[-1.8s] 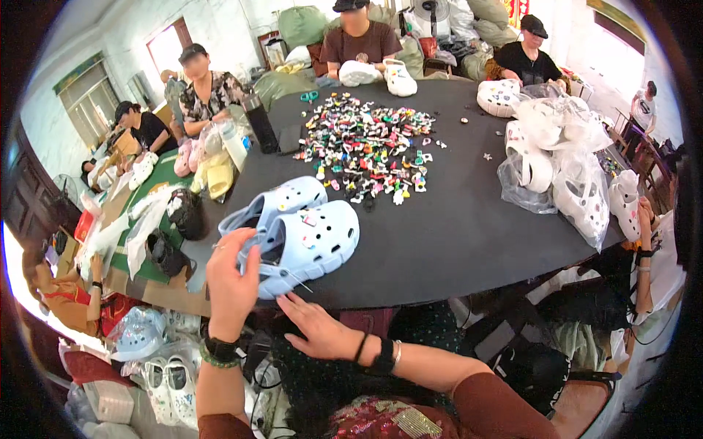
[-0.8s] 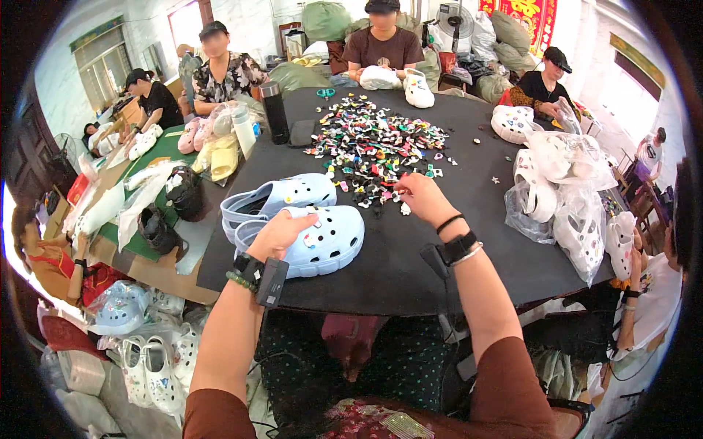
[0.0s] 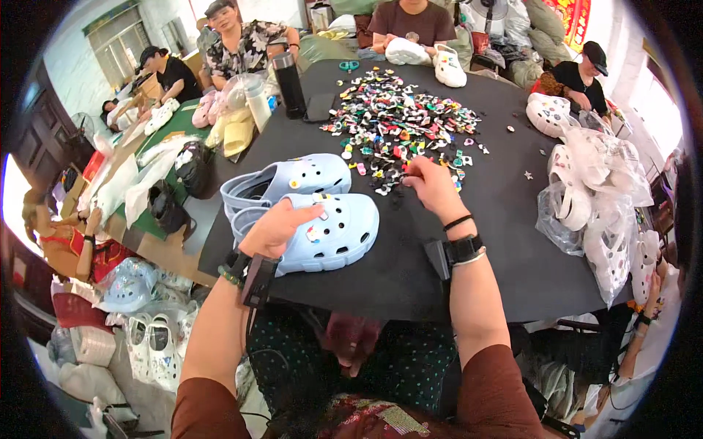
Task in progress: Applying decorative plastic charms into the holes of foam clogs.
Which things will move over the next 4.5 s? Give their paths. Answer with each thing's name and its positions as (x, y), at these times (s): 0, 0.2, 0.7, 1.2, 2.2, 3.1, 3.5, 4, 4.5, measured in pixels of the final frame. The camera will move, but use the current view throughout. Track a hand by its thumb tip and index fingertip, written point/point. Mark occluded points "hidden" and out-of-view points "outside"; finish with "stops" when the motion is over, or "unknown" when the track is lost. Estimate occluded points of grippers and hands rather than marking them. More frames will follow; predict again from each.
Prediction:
light blue foam clog (right foot): (314, 233) (310, 235) (306, 242) (305, 244) (311, 235) (303, 246) stops
black and white plastic charm: (405, 179) (390, 176) (342, 242) (339, 250) (331, 243) stops
small pink and white plastic charm: hidden hidden hidden hidden hidden hidden (387, 197) (392, 177) (335, 176)
left hand: (322, 209)/(323, 206) (320, 210)/(322, 207) (329, 225)/(341, 215) (332, 232)/(344, 218) (336, 218)/(341, 214) (290, 169)/(280, 182) (291, 182)/(295, 187) (304, 180)/(289, 201) (310, 179)/(297, 198)
right hand: (406, 181)/(412, 175) (396, 179)/(397, 170) (356, 239)/(361, 230) (354, 242)/(354, 234) (377, 205)/(382, 182) (386, 194)/(391, 181) (383, 209)/(393, 191) (396, 179)/(404, 171) (349, 182)/(342, 168)

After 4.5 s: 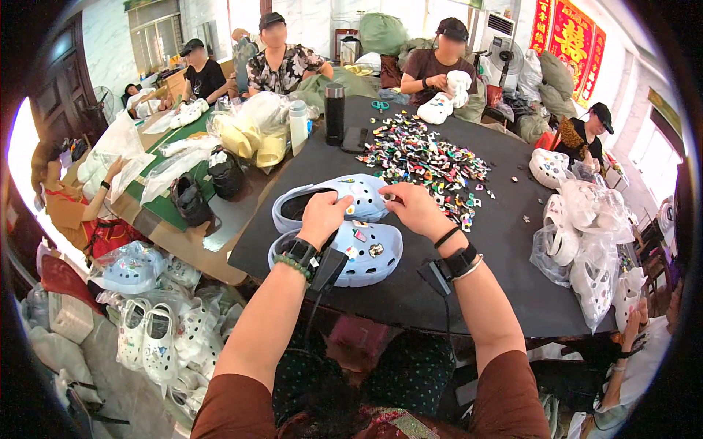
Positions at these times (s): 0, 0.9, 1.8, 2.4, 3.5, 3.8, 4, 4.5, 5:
light blue foam clog (left foot): (332, 199) (330, 198) (329, 199) (332, 197) (331, 198) (327, 201) (325, 202) (318, 204) (249, 172)
light blue foam clog (right foot): (344, 254) (344, 254) (344, 254) (344, 254) (344, 254) (335, 255) (336, 255) (336, 254) (284, 211)
black and white plastic charm: (376, 250) (376, 250) (376, 250) (376, 250) (376, 250) (376, 251) (376, 250) (377, 241) (312, 176)
small pink and white plastic charm: (389, 196) (368, 198) (369, 206) (366, 196) (366, 196) (361, 189) (358, 187) (358, 197) (278, 151)
left hand: (350, 199)/(334, 214) (353, 201)/(337, 216) (354, 205)/(338, 219) (347, 200)/(331, 215) (296, 228)/(289, 212) (297, 245)/(286, 224) (299, 242)/(287, 222) (303, 247)/(292, 241) (250, 224)/(237, 224)
right hand: (387, 206)/(382, 193) (376, 203)/(376, 199) (371, 210)/(364, 175) (405, 220)/(411, 208) (407, 226)/(406, 222) (410, 226)/(410, 223) stops

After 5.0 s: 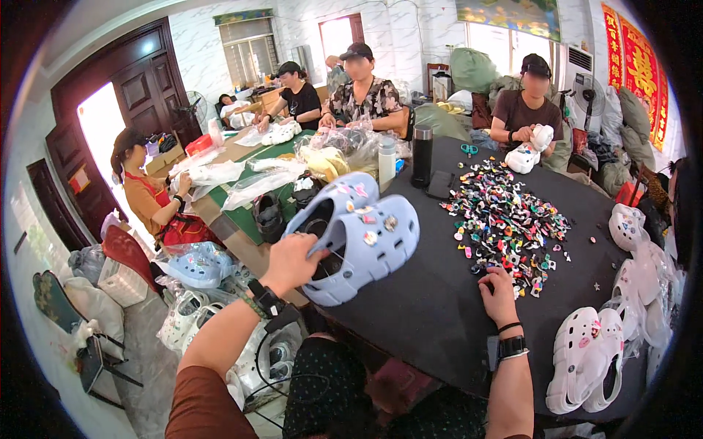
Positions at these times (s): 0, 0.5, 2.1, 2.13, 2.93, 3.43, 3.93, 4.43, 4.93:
light blue foam clog (left foot): (333, 204) (297, 156) (291, 188) stops
light blue foam clog (right foot): (360, 249) (327, 171) (351, 183) stops
white foam clog stuffed with plastic bag: (573, 360) (573, 360) (573, 360) (573, 360) (573, 360) (573, 359) (573, 355) (465, 309) (423, 319)
white foam clog with black insole: (606, 359) (606, 359) (606, 359) (606, 359) (606, 359) (608, 354) (607, 352) (518, 296) (479, 310)
left hand: (325, 254)/(313, 251) (301, 181)/(290, 183) (366, 277)/(363, 252) (369, 278)/(366, 254) (387, 284)/(383, 268) unknown
right hand: (482, 287)/(484, 283) (484, 291)/(486, 286) (475, 281)/(475, 281) (475, 282)/(475, 281) (511, 294)/(515, 283) (594, 377)/(610, 369) (591, 378)/(597, 370) (491, 348)/(503, 329) (461, 339)/(482, 319)

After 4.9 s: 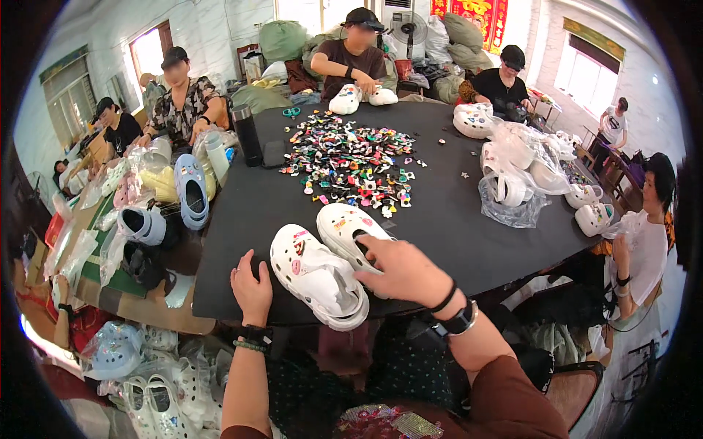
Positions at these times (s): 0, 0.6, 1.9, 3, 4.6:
white foam clog stuffed with plastic bag: (317, 277) (313, 270) (280, 249) (284, 249) hidden
white foam clog with black insole: (360, 241) (364, 253) (318, 289) (320, 289) hidden
pink handbag charm: hidden hidden hidden (367, 204) (335, 270)
left hand: (264, 265)/(252, 252) (356, 294)/(338, 278) (285, 284)/(280, 254) (285, 286)/(290, 267) unknown
right hand: (361, 273)/(369, 247) (405, 259)/(404, 263) (330, 351)/(321, 334) (363, 220)/(373, 210) (339, 269)/(334, 264)

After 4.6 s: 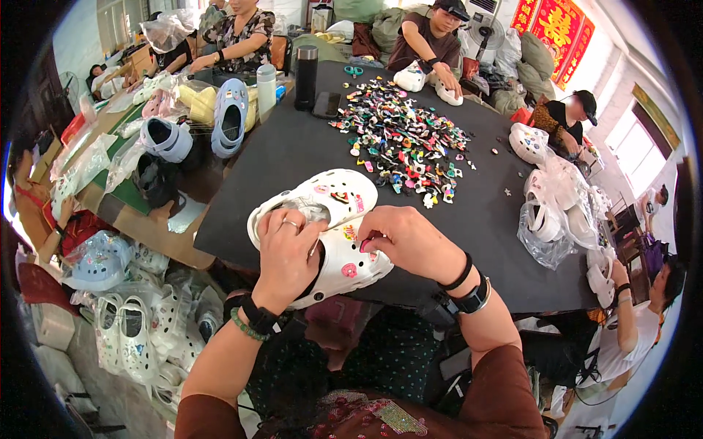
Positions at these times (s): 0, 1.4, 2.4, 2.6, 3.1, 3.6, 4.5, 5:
small dark plastic charm: hidden hidden hidden hidden (409, 184) (349, 207) hidden hidden
right hand: (370, 244)/(367, 237) (365, 236)/(356, 210) (425, 204)/(429, 197) (409, 198)/(415, 188) (409, 188)/(410, 183) (356, 206)/(352, 200) (347, 202)/(335, 176) (343, 203)/(329, 181)

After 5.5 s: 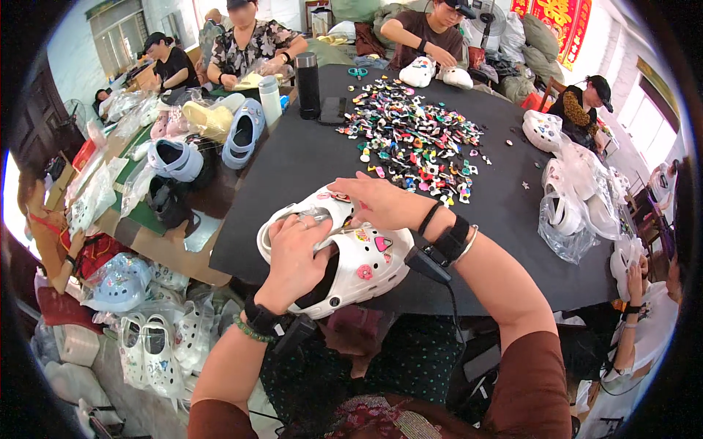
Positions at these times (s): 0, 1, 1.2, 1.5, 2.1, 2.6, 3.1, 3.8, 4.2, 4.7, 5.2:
left hand: (327, 251)/(329, 227) (324, 241)/(326, 224) (324, 239)/(323, 220) (325, 239)/(323, 217) (329, 240)/(327, 219) (327, 240)/(327, 219) (329, 246)/(331, 225) (322, 224)/(320, 221) (335, 213)/(325, 224) stops
right hand: (356, 224)/(333, 193) (348, 213)/(349, 194) (353, 217)/(353, 213) (354, 214)/(348, 209) (360, 219)/(357, 213) (351, 217)/(351, 211) (348, 224)/(348, 181) (346, 219)/(340, 194) (343, 217)/(342, 196) (345, 216)/(348, 188) (349, 217)/(352, 202)

